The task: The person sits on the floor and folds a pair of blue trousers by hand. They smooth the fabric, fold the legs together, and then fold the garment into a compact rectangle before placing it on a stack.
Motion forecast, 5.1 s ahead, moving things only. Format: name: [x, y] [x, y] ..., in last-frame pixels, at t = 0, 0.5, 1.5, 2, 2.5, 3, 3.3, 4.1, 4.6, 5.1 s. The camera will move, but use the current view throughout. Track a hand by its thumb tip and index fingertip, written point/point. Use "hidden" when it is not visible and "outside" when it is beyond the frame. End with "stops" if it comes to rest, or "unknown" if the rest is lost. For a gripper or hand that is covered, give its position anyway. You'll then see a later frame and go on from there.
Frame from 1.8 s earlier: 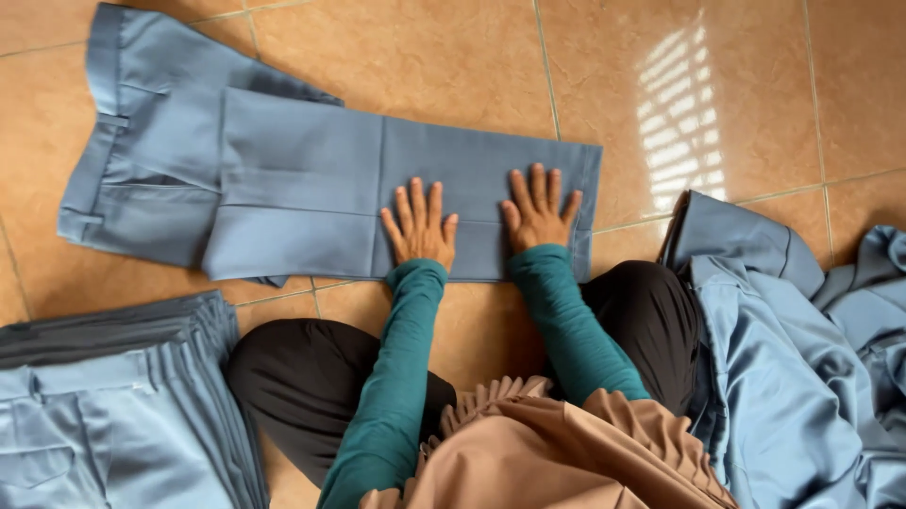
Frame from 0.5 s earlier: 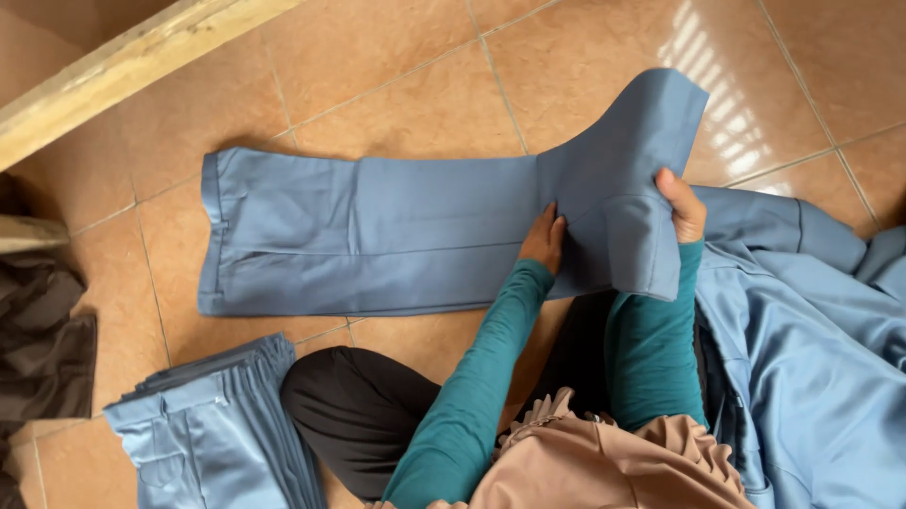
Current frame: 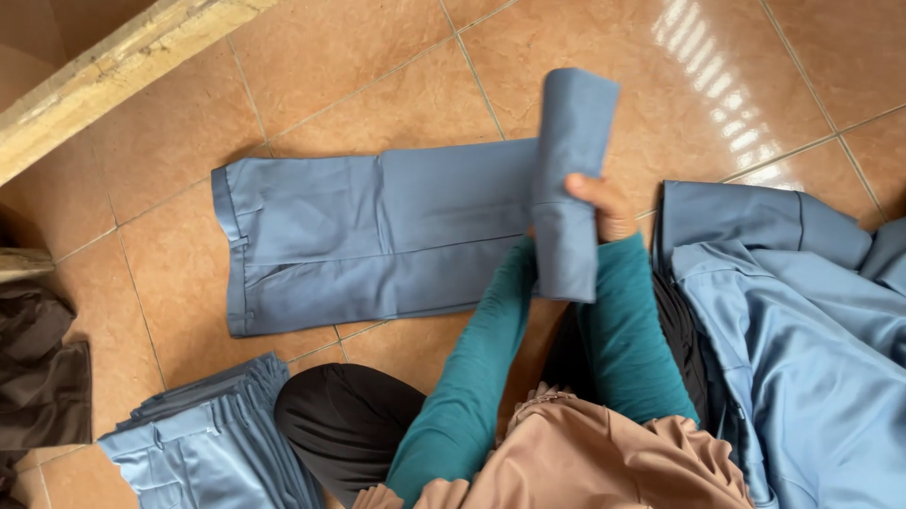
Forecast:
blue trousers: [425, 226] [405, 234] [390, 223] [397, 222] [403, 225] [425, 245] [386, 248] [440, 229] [442, 233] [425, 254]
left hand: [538, 197]/[541, 188] [407, 246]/[402, 239] [452, 222]/[431, 195] [433, 251]/[416, 227] [435, 273]/[417, 249] [486, 323]/[488, 297] [510, 329]/[495, 304] [388, 261]/[374, 255] [393, 298]/[373, 293] [386, 293]/[362, 270]
right hand: [567, 195]/[566, 158] [505, 218]/[512, 186] [471, 222]/[467, 194] [555, 195]/[569, 166] [569, 219]/[586, 188] [510, 209]/[536, 166] [357, 244]/[375, 191] [524, 261]/[492, 225] [534, 254]/[532, 207] [515, 243]/[511, 205]

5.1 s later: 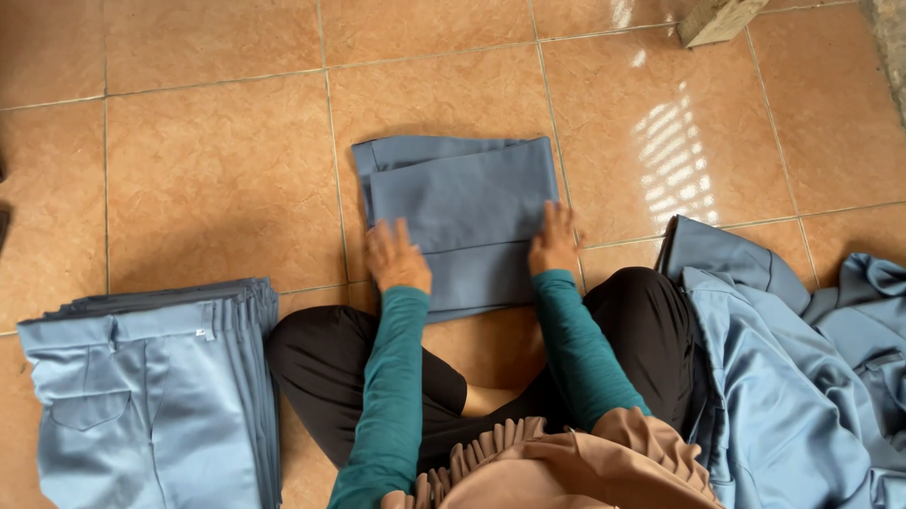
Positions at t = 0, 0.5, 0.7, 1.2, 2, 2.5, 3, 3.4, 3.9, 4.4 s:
blue trousers: [460, 223] [451, 217] [455, 217] [453, 206] [452, 210] [456, 213] [453, 210] [453, 205] [459, 209] [463, 231]
left hand: [414, 248]/[398, 220] [440, 243]/[429, 217] [438, 243]/[430, 216] [435, 236]/[430, 208] [435, 235]/[430, 208] [435, 236]/[430, 208] [436, 238]/[431, 210] [435, 237]/[428, 208] [435, 242]/[427, 216] [420, 268]/[371, 261]
right hand: [539, 237]/[548, 202] [532, 215]/[542, 193] [468, 229]/[474, 198] [509, 152]/[524, 124] [519, 152]/[516, 137] [527, 160]/[537, 150] [515, 164]/[522, 133] [502, 228]/[510, 200] [518, 230]/[531, 203] [486, 345]/[480, 286]

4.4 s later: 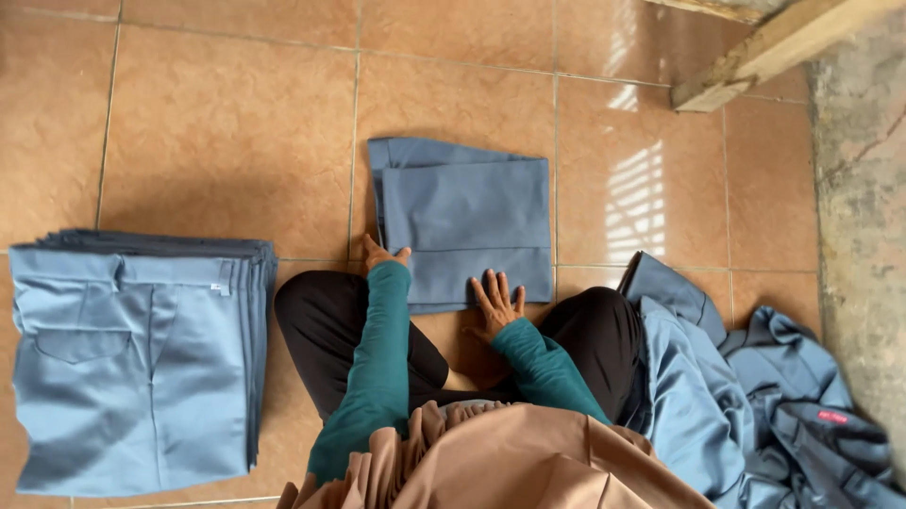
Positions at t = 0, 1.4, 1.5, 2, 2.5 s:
left hand: [412, 253]/[366, 237] [463, 284]/[461, 262] [423, 254]/[411, 233] [411, 223]/[378, 219] [415, 190]/[391, 179]
right hand: [467, 333]/[472, 279] [498, 297]/[503, 287] [500, 293]/[507, 282] [507, 260]/[522, 251] [501, 240]/[523, 217]

